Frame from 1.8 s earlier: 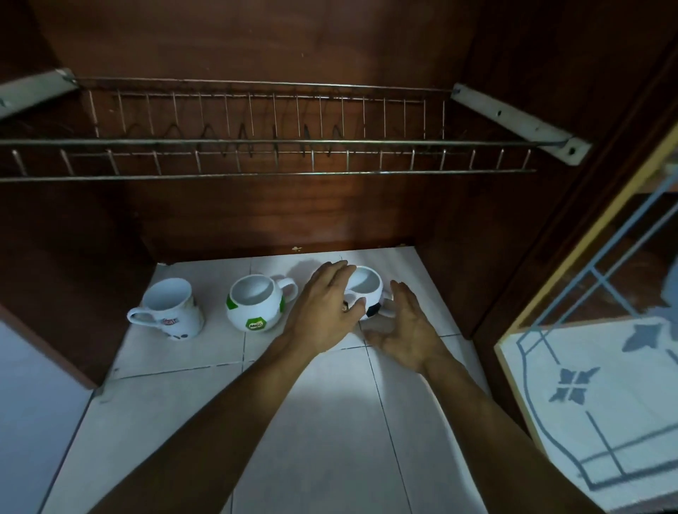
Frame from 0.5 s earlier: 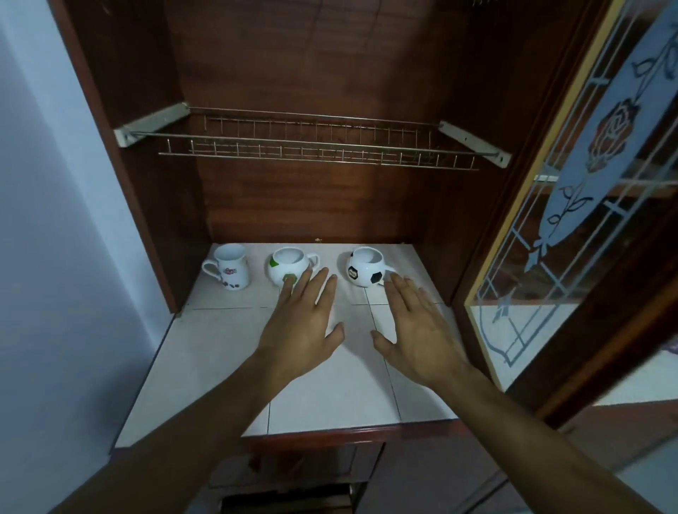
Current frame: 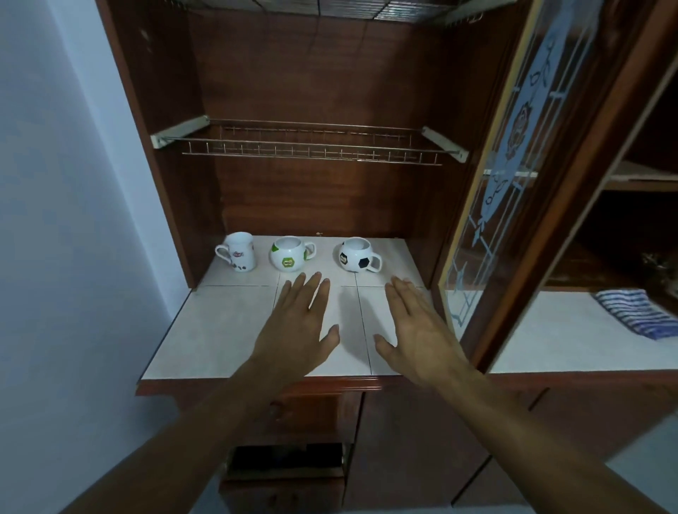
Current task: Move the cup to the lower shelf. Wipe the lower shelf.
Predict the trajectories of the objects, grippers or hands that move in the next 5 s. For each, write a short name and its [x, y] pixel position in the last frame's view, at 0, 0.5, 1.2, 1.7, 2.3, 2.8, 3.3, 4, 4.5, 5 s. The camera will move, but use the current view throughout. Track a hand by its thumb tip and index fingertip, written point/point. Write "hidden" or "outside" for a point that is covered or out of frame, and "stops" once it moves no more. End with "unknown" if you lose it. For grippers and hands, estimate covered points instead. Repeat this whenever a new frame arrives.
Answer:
left hand: [335, 329]/[322, 287] [348, 394]/[348, 338] [585, 492]/[550, 413] outside/[671, 382] outside/[677, 341] outside/[668, 294] [651, 307]/[632, 269] [617, 307]/[595, 282] [616, 308]/[595, 285] [619, 309]/[596, 295]
right hand: [372, 327]/[389, 274] [402, 401]/[422, 330] [652, 510]/[659, 408] outside outside outside outside [646, 309]/[641, 276] [629, 311]/[627, 288] [624, 313]/[630, 304]

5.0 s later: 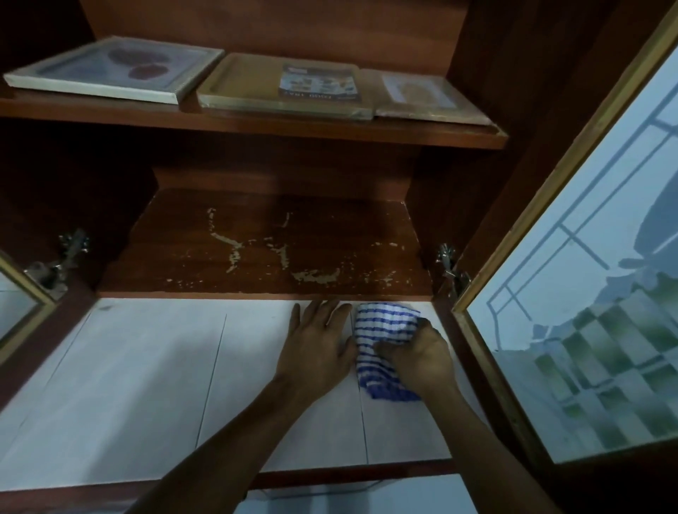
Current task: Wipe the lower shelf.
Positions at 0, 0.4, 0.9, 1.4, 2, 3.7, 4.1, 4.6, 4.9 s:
blue and white checked cloth: [383, 349] [366, 324] [338, 253] [299, 234] [375, 215] [244, 218] [255, 189] [199, 186] [149, 208]
left hand: [354, 341]/[345, 311] [334, 307]/[327, 281] [289, 269]/[280, 245] [279, 267]/[271, 243] [273, 269]/[270, 246] [194, 286]/[194, 278] [178, 269]/[171, 259] [179, 269]/[175, 264] [177, 277]/[176, 272]
right hand: [376, 343]/[405, 323] [363, 309]/[374, 290] [341, 232]/[347, 218] [311, 245]/[307, 234] [386, 228]/[387, 226] [254, 225]/[244, 222] [264, 196]/[259, 194] [208, 191]/[211, 194] [167, 217]/[157, 213]

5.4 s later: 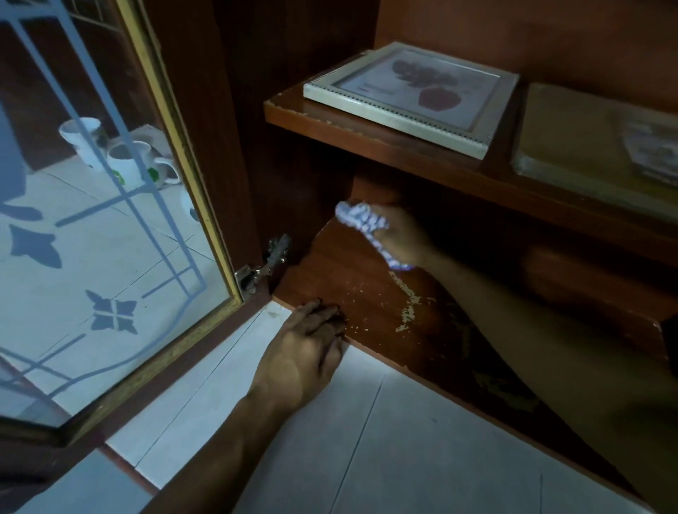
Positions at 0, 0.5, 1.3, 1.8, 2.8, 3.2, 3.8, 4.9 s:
blue and white checked cloth: [370, 229] [351, 279] [519, 317] [527, 359] [648, 355] [520, 343] [577, 317] [462, 257]
left hand: [339, 338]/[338, 325] [329, 359]/[334, 340] [369, 328]/[363, 295] [396, 332]/[391, 304] [427, 350]/[423, 316] [455, 366]/[446, 336] [469, 372]/[461, 339] [369, 316]/[358, 284]
right hand: [375, 231]/[362, 212] [381, 285]/[359, 267] [533, 342]/[527, 306] [537, 375]/[518, 340] [651, 384]/[652, 361] [525, 362]/[507, 338] [584, 328]/[567, 315] [463, 261]/[450, 253]

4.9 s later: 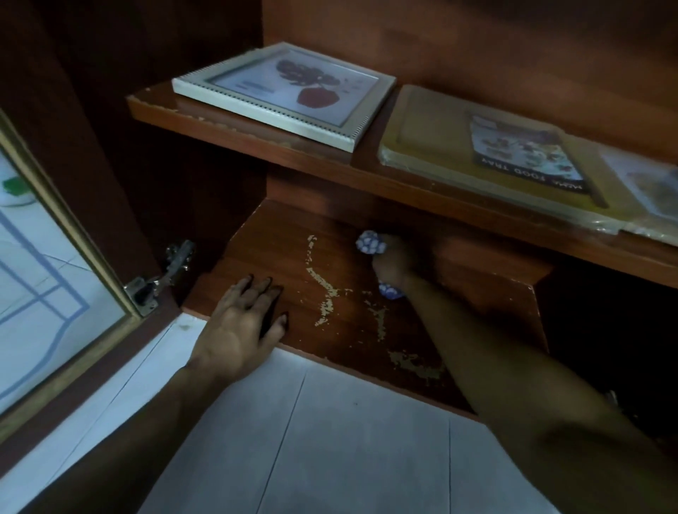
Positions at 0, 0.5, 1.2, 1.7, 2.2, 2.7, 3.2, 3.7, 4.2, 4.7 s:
blue and white checked cloth: [373, 247] [355, 239] [297, 239] [243, 242] [208, 298] [308, 303] [412, 368] [441, 390] [473, 391] [398, 340]
left hand: [284, 314]/[276, 284] [269, 320]/[250, 282] [243, 333]/[223, 295] [223, 352]/[209, 331] [236, 347]/[236, 328] [252, 337]/[250, 305] [332, 339]/[335, 298] [366, 357]/[364, 329] [407, 379]/[403, 347] [340, 358]/[336, 335]
right hand: [374, 250]/[362, 244] [361, 244]/[350, 231] [310, 242]/[303, 238] [267, 243]/[250, 229] [254, 288]/[219, 278] [340, 311]/[312, 305] [443, 362]/[402, 357] [454, 396]/[424, 371] [479, 411]/[474, 375] [404, 350]/[400, 323]

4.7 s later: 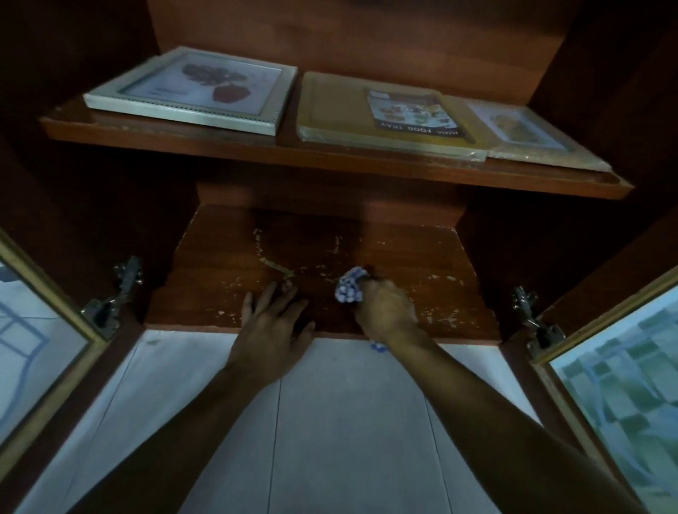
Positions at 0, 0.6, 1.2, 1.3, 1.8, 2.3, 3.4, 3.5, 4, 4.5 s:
blue and white checked cloth: [353, 287] [363, 320] [462, 394] [461, 400] [452, 399] [473, 414] stops
left hand: [310, 325]/[302, 309] [306, 333]/[305, 312] [351, 354]/[344, 325] [354, 355]/[348, 325] [362, 363]/[350, 326] [384, 364]/[369, 308] [332, 418]/[326, 329] [333, 435]/[321, 341] outside/[217, 464] outside
right hand: [363, 303]/[355, 283] [364, 311]/[356, 316] [452, 357]/[445, 358] [446, 363]/[447, 361] [455, 377]/[478, 354] [412, 348]/[438, 289] [377, 409]/[413, 324] [382, 432]/[415, 341] outside/[395, 474] outside

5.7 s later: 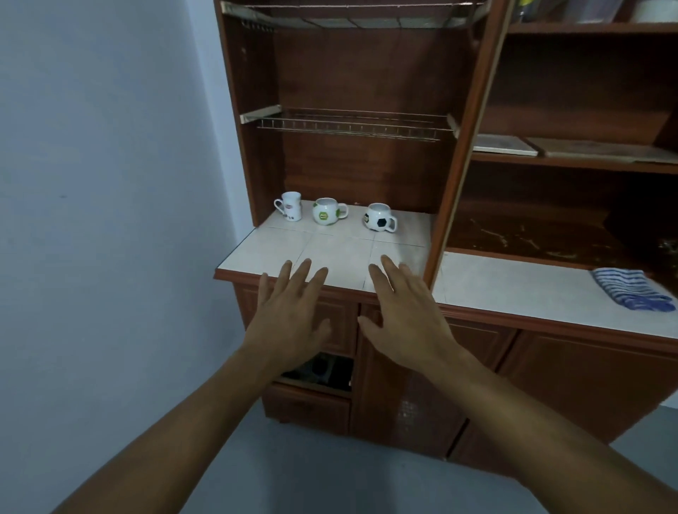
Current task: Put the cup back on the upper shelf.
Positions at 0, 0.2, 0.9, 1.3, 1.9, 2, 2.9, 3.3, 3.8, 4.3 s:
left hand: [332, 315]/[325, 262] [313, 302]/[307, 252] [278, 260]/[275, 219] [276, 236]/[272, 205] [280, 213]/[277, 186] [281, 212]/[279, 186] [299, 200]/[298, 187] stops
right hand: [355, 310]/[372, 258] [340, 302]/[354, 251] [302, 260]/[314, 222] [297, 239]/[309, 206] [295, 217]/[306, 190] [295, 215]/[306, 190] [312, 206]/[328, 189] [314, 211]/[330, 194] stops

